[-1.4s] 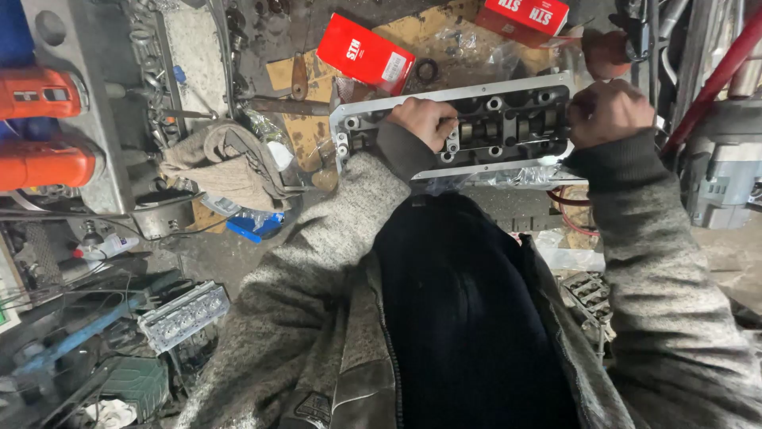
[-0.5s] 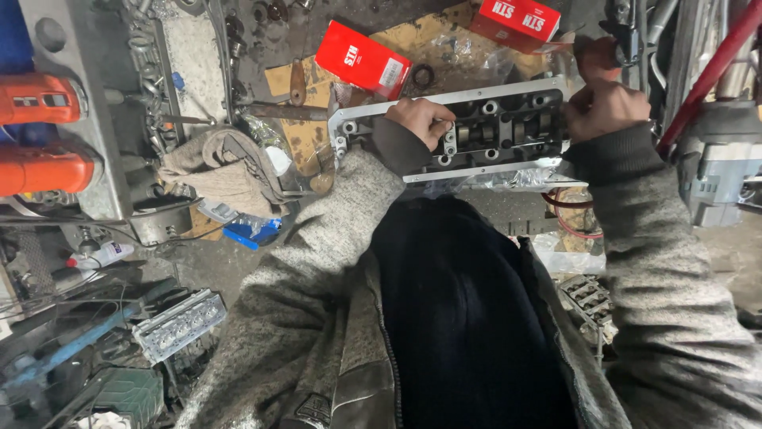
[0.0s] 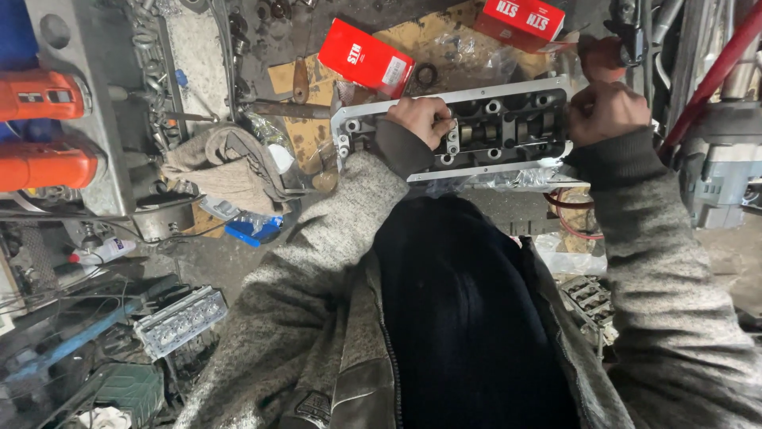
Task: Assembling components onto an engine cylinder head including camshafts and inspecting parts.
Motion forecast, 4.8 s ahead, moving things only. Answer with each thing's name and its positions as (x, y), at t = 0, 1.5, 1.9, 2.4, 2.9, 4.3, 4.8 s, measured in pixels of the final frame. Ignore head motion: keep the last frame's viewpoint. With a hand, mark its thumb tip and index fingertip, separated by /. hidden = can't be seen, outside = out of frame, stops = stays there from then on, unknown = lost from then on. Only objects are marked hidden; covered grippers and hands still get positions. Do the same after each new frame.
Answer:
left hand: (453, 122)/(445, 117) (451, 126)/(443, 122) (456, 134)/(456, 132) (455, 132)/(451, 126) (445, 133)/(448, 126) (438, 134)/(459, 126) (376, 123)/(394, 116)
right hand: (573, 109)/(581, 111) (567, 111)/(584, 121) (555, 103)/(587, 109) (562, 107)/(585, 112) (552, 113)/(571, 119) (564, 113)/(579, 116) (591, 87)/(598, 74)

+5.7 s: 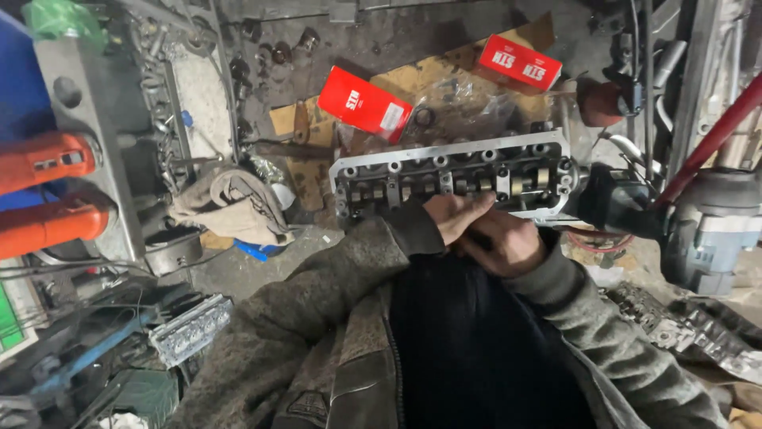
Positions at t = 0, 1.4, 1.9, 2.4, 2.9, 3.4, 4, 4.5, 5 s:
steel camshaft: (464, 187) (455, 163) (467, 165) (456, 172) (445, 185) (448, 200) (446, 199) (448, 185) (431, 188)
left hand: (488, 200)/(483, 232) (340, 192)/(343, 207) (349, 182)/(343, 182) (334, 185)/(322, 189) (346, 156)/(331, 172) (370, 175)/(358, 175) (367, 172)/(354, 175) (303, 151)/(317, 172) (401, 152)/(397, 150)
right hand: (463, 245)/(462, 224) (552, 165)/(570, 172) (561, 174)/(577, 172) (551, 181)/(568, 185) (538, 197)/(551, 196) (537, 208)/(545, 209) (519, 203)/(548, 213) (536, 200)/(548, 199) (524, 197)/(535, 200)

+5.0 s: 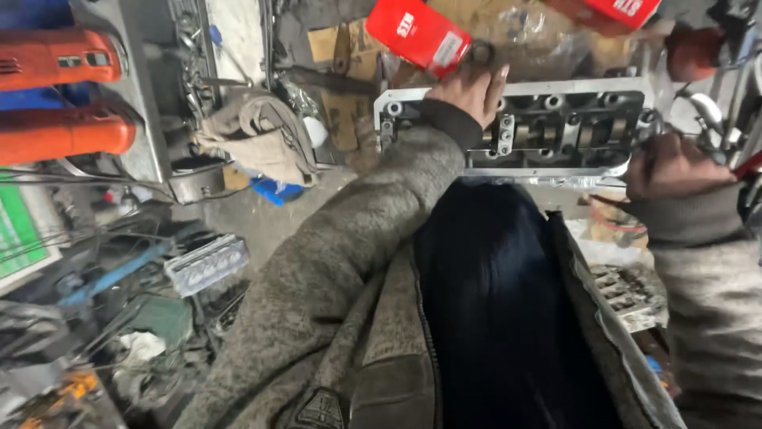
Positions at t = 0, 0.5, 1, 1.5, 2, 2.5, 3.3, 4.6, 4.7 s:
steel camshaft: (522, 135) (543, 132) (526, 135) (444, 122) stops
left hand: (505, 84)/(495, 81) (570, 88)/(526, 85) (547, 82)/(533, 70) (453, 34)/(450, 28) (408, 65)/(412, 83) (335, 133)/(341, 157) (353, 160)/(369, 176) (463, 137)/(458, 133) (461, 134)/(462, 132)
right hand: (649, 156)/(663, 161) (640, 146)/(660, 156) (602, 157)/(658, 146) (469, 158)/(475, 89) (479, 152)/(479, 102) (474, 149)/(483, 92) (507, 123)/(521, 72) (444, 90)/(454, 80) (443, 95)/(456, 89)

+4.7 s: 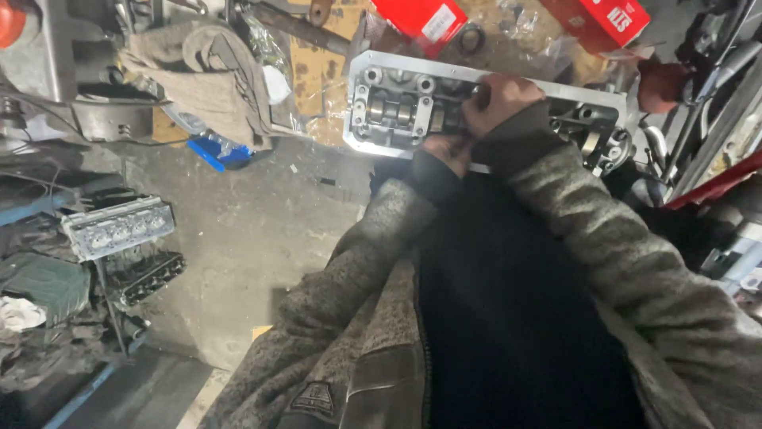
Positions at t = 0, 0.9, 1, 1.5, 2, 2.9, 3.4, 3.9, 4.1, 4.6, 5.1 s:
left hand: (470, 141)/(469, 140) (465, 133)/(469, 158) (462, 136)/(466, 165) (440, 142)/(449, 170) (427, 174)/(441, 169) (415, 153)/(429, 152) (395, 172)/(410, 160) (408, 153)/(422, 156) (409, 154)/(424, 160) (401, 164)/(412, 136) (407, 157)/(417, 154)
right hand: (469, 99)/(482, 96) (456, 115)/(477, 104) (457, 123)/(477, 106) (433, 186)/(427, 159) (454, 175)/(453, 157) (487, 146)/(496, 129) (494, 129)/(505, 130) (412, 181)/(420, 156) (420, 172)/(423, 156) (432, 121)/(442, 120) (431, 128)/(441, 119)

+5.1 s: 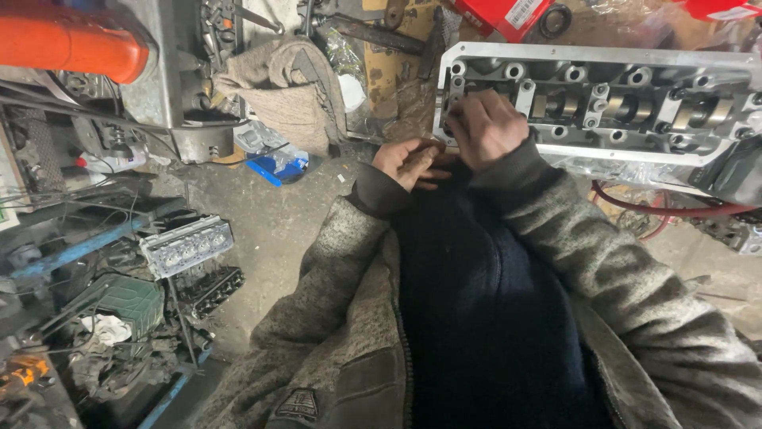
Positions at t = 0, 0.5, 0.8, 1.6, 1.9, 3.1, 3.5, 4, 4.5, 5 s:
dark steel hammer: (377, 35) (377, 35) (377, 35) (377, 35) (377, 35) (377, 35) (377, 35) (377, 35) (377, 35) (383, 58)
small dark nut: (454, 112) (452, 113) hidden hidden hidden hidden (460, 146) stops
small dark nut: hidden hidden hidden hidden hidden hidden (475, 84) (491, 43) (482, 86) (447, 134)
left hand: (432, 151)/(443, 147) (417, 140)/(429, 137) (410, 130)/(425, 134) (480, 125)/(463, 117) (471, 129)/(469, 117) (414, 82)/(439, 58) (450, 93)/(449, 69) (442, 82)/(440, 72) (427, 92)/(426, 80) (389, 104)/(405, 74)
right hand: (453, 119)/(461, 108) (444, 108)/(469, 118) (432, 125)/(470, 139) (566, 95)/(564, 87) (551, 93)/(552, 89) (452, 143)/(447, 125) (471, 101)/(473, 92) (473, 106)/(468, 91) (459, 120)/(478, 119) (432, 191)/(477, 190)

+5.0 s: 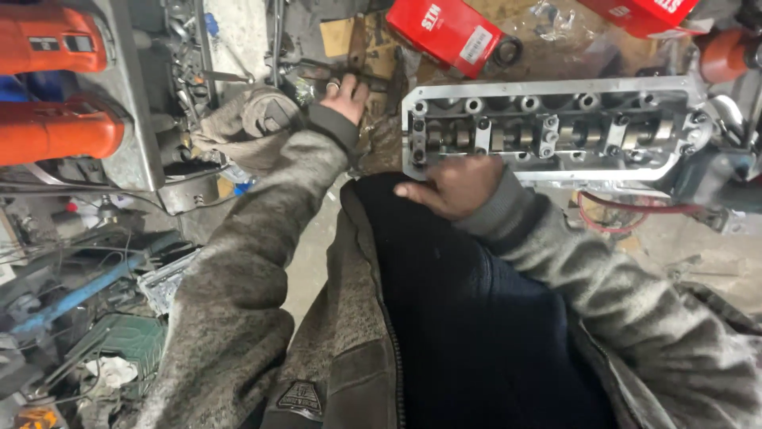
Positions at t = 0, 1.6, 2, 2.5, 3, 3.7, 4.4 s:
dark steel hammer: (343, 77) hidden (537, 57) (512, 51) (514, 71) stops
aluminium camshaft bearing cap: (549, 136) (549, 136) (549, 136) (549, 136) (549, 136) (487, 142) (490, 140)
left hand: (356, 120)/(366, 90) (511, 63)/(517, 22) (493, 158)/(476, 115) (488, 157)/(464, 127) (496, 159)/(490, 109) (496, 156)/(492, 111) (497, 158)/(494, 115)

